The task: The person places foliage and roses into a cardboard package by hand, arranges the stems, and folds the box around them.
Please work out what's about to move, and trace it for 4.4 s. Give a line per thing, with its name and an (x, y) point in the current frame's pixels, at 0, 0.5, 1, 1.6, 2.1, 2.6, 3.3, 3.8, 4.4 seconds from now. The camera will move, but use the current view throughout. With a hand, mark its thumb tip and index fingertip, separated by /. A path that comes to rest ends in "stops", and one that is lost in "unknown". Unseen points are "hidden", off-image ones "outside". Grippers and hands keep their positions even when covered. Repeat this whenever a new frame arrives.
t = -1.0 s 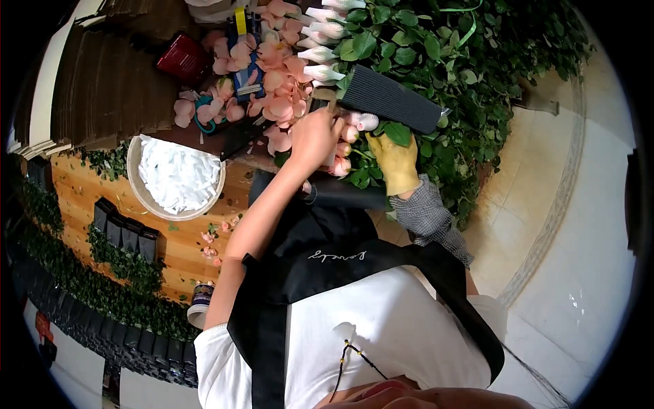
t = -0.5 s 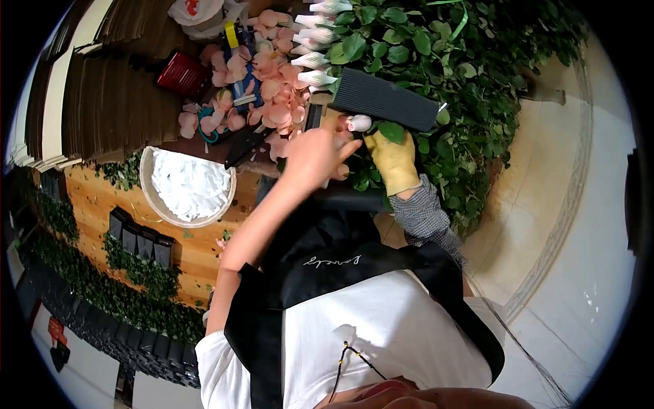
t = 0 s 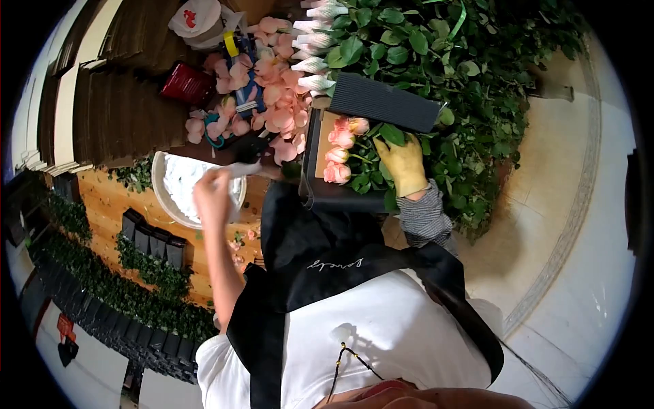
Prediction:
pink rose: (358, 126) (354, 124) (386, 127) (374, 126) (447, 185) (412, 205) (442, 209) (429, 223) (407, 226)
left hand: (231, 169)/(224, 173) (347, 141)/(337, 130) (379, 158)/(370, 140) (386, 131)/(368, 118) (427, 205)/(422, 171) (403, 182)/(408, 174) (422, 212)/(419, 201) (412, 216)/(420, 207) (414, 209)/(418, 201)
right hand: (380, 139)/(383, 135) (367, 136)/(371, 124) (413, 171)/(419, 149) (397, 143)/(406, 118) (423, 183)/(436, 167) (412, 198)/(413, 181) (429, 204)/(425, 182) (420, 218)/(422, 199) (411, 226)/(405, 212)

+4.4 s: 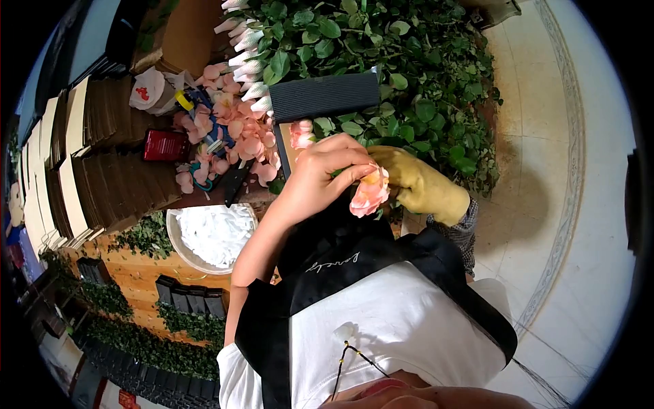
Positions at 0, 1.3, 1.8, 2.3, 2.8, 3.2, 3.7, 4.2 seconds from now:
pink rose: (370, 191) (334, 150) (331, 150) (334, 155) (316, 129) (298, 133) stops
left hand: (367, 171)/(368, 163) (339, 169)/(332, 162) (289, 157)/(269, 137) (308, 156)/(305, 153) (241, 157)/(239, 173) (283, 159)/(283, 161) (288, 167)/(288, 160) (327, 180)/(319, 175)
right hand: (381, 191)/(364, 179) (354, 153)/(351, 141) (357, 151)/(352, 137) (358, 153)/(352, 140) (337, 136)/(331, 118) (328, 172)/(319, 150) (322, 176)/(320, 161) (320, 153)/(314, 142)

